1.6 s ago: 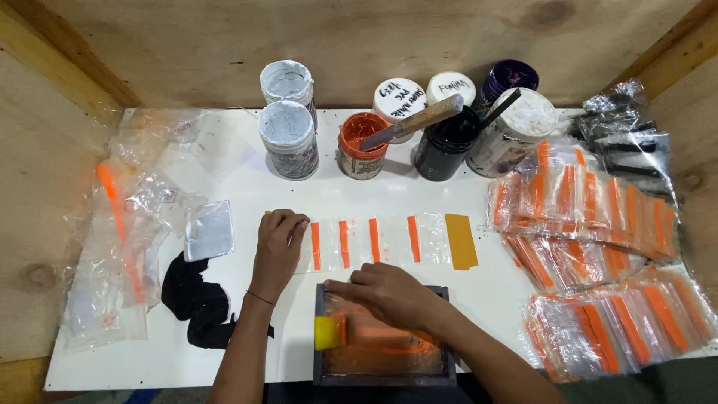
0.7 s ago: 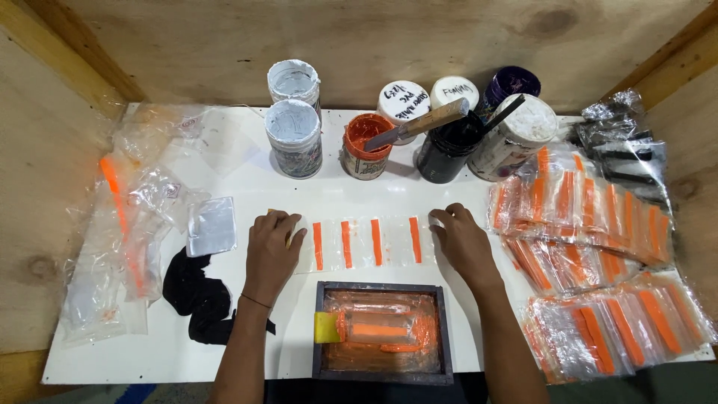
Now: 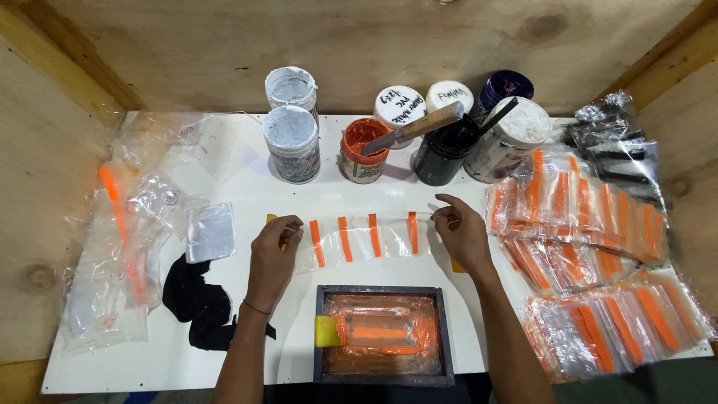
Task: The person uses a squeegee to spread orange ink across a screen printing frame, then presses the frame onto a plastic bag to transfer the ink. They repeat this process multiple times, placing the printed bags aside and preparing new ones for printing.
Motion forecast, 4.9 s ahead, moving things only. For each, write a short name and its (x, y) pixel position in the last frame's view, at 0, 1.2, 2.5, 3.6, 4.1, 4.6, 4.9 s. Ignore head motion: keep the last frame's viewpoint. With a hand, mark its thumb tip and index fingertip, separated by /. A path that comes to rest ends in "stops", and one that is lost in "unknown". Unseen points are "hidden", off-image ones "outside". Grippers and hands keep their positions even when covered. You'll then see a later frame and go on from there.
plastic bag strip with four orange stripes: (365, 238) (623, 312) (636, 320) (646, 371) (646, 371) hidden hidden
folded stack of clear plastic bags: (210, 232) (210, 232) (210, 232) (210, 232) (210, 232) (259, 199) (252, 207)
left hand: (299, 232)/(300, 222) (558, 336)/(562, 316) (609, 354)/(611, 320) (534, 342)/(545, 330) (293, 201)/(292, 189) (267, 212)/(270, 205) (259, 214)/(261, 207)
right hand: (439, 219)/(437, 197) outside outside (655, 261)/(645, 263) (371, 242)/(361, 233) (290, 209)/(284, 189) (278, 214)/(270, 191)

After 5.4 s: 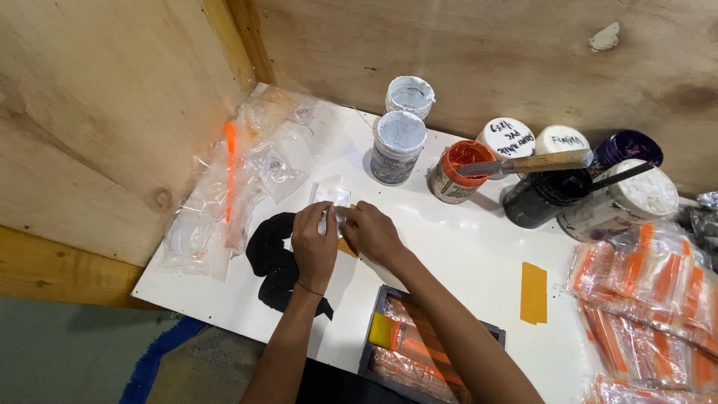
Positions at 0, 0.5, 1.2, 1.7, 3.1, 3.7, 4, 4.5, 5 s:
clear plastic bag strip: (334, 213) (331, 212) (321, 206) (339, 211) (354, 224) (359, 224) (365, 217) (374, 224) (388, 225)
folded stack of clear plastic bags: (328, 204) (326, 206) (315, 200) (311, 202) (318, 202) (312, 195) (309, 194) (309, 193) (317, 197)
left hand: (331, 209)/(332, 205) (315, 212)/(314, 208) (314, 215)/(300, 207) (338, 214)/(332, 201) (344, 218)/(338, 219) (338, 213)/(332, 211) (331, 215)/(329, 210) (338, 216)/(330, 209) (338, 229)/(330, 210)
right hand: (343, 225)/(338, 215) (336, 229)/(335, 205) (340, 230)/(330, 208) (352, 220)/(346, 214) (378, 228)/(374, 225) (386, 225)/(383, 221) (393, 211)/(399, 214) (409, 232)/(402, 227) (436, 242)/(429, 231)

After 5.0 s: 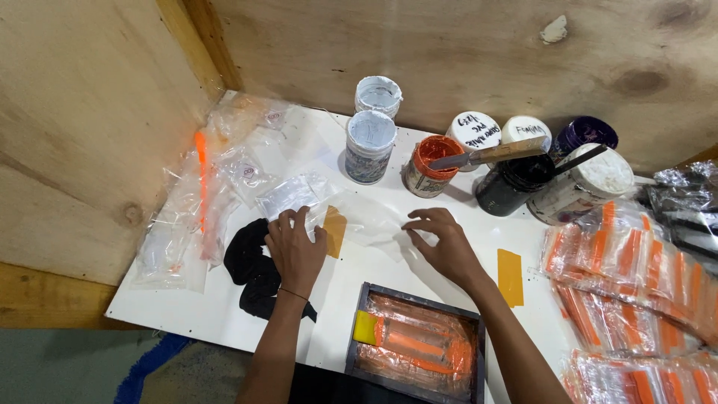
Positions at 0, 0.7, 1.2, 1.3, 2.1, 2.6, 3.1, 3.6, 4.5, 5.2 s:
dark wooden screen printing frame: (417, 341) (417, 341) (417, 341) (417, 341) (417, 341) (417, 341) (417, 341) (417, 343) (370, 251) (360, 244)
clear plastic bag strip: (365, 222) (402, 238) (411, 249) (416, 250) (418, 256) (416, 257) stops
folded stack of clear plastic bags: (292, 198) (282, 197) (278, 195) (273, 195) stops
left hand: (316, 229)/(307, 211) (294, 222)/(296, 204) (319, 232)/(327, 215) (305, 230)/(314, 215) (348, 243)/(354, 235) (347, 246)/(355, 237) (346, 247)/(353, 238) (348, 239)/(353, 233) (302, 224)/(315, 219) (326, 229)/(331, 220)
right hand: (412, 235)/(404, 225) (492, 265)/(479, 258) (495, 273)/(486, 266) (497, 273)/(487, 266) (493, 275)/(495, 259) (488, 276)/(491, 258) (488, 276)/(493, 259) (416, 309)/(410, 290) (398, 241)/(410, 237) (387, 235)/(400, 234)

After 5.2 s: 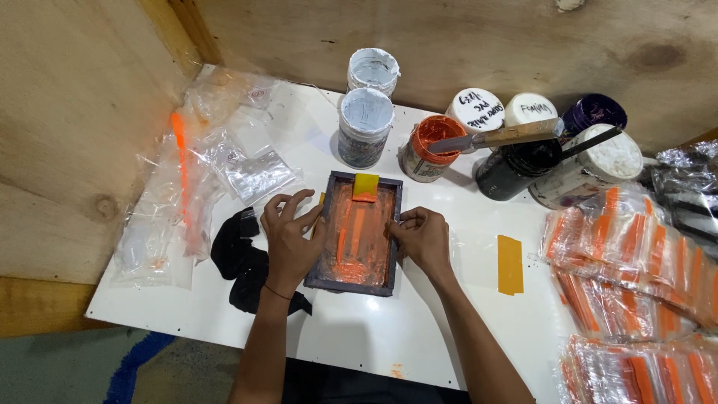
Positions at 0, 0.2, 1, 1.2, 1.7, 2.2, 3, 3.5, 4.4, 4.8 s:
small yellow squeegee: (366, 187) (366, 187) (366, 187) (364, 188) (361, 190) (358, 204) (353, 236) (349, 255) (357, 194) (364, 188)
right hand: (385, 223)/(398, 221) (382, 225)/(397, 223) (394, 205)/(402, 198) (379, 182)/(374, 176) (365, 193)/(362, 183) (359, 210)/(357, 205) (355, 246)/(353, 239) (352, 262)/(349, 257) (362, 194)/(356, 188) (417, 205)/(412, 196)

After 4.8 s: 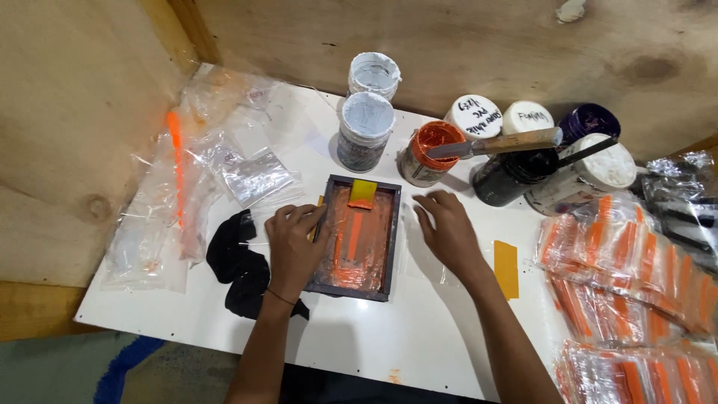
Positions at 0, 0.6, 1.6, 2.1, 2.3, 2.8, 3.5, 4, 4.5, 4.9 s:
dark wooden screen printing frame: (353, 237) (355, 239) (355, 238) (355, 238) (355, 237) (355, 236) (354, 236) (354, 236) (359, 238) (384, 249)
clear plastic bag strip: (409, 246) (412, 250) (410, 249) (410, 249) (410, 248) (410, 248) (410, 249) (410, 249) (410, 250) (425, 252)
left hand: (325, 223)/(326, 207) (325, 227)/(320, 219) (326, 225)/(321, 226) (324, 225)/(319, 223) (323, 225)/(320, 227) (324, 224)/(321, 228) (323, 223)/(321, 231) (324, 224)/(321, 229) (329, 226)/(325, 220) (354, 233)/(349, 222)
right hand: (417, 209)/(412, 200) (479, 253)/(475, 234) (474, 257)/(473, 238) (475, 257)/(473, 237) (475, 257)/(473, 237) (474, 257)/(474, 237) (475, 256)/(475, 238) (475, 257)/(474, 238) (475, 257)/(474, 237) (432, 254)/(441, 227)

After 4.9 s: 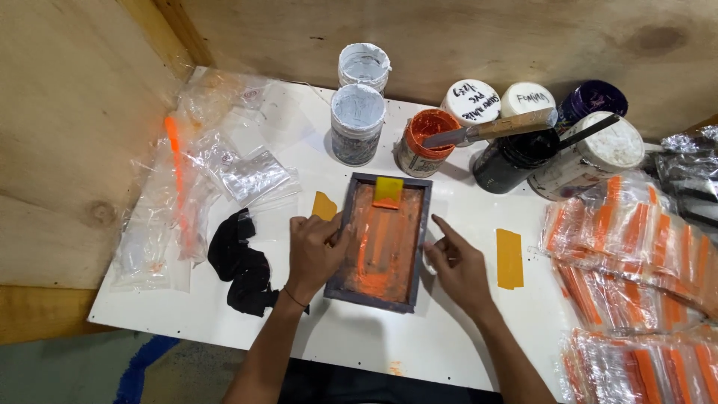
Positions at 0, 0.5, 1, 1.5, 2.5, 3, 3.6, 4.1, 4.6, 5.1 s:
dark wooden screen printing frame: (380, 241) (411, 239) (405, 238) (390, 238) stops
small yellow squeegee: (388, 192) (388, 192) (388, 192) (388, 192) (388, 192) (388, 192) (377, 193) (383, 205) (382, 215) (378, 230)
clear plastic bag strip: (422, 242) (400, 239) (402, 238) (412, 238) stops
left hand: (349, 227)/(344, 216) (348, 221)/(347, 215) (345, 222)/(347, 216) (353, 228)/(355, 219) (354, 227)/(355, 218) (355, 229)/(357, 216) (365, 237)/(364, 211) (401, 305)/(402, 290) (386, 298)/(404, 292) (389, 298)/(405, 291)
right hand: (429, 244)/(437, 217) (446, 240)/(457, 220) (441, 243)/(452, 223) (423, 238)/(435, 221) (419, 239)/(432, 224) (430, 220)/(434, 203) (397, 193)/(394, 182) (389, 212)/(404, 221) (397, 217)/(397, 224) (393, 237)/(389, 227)

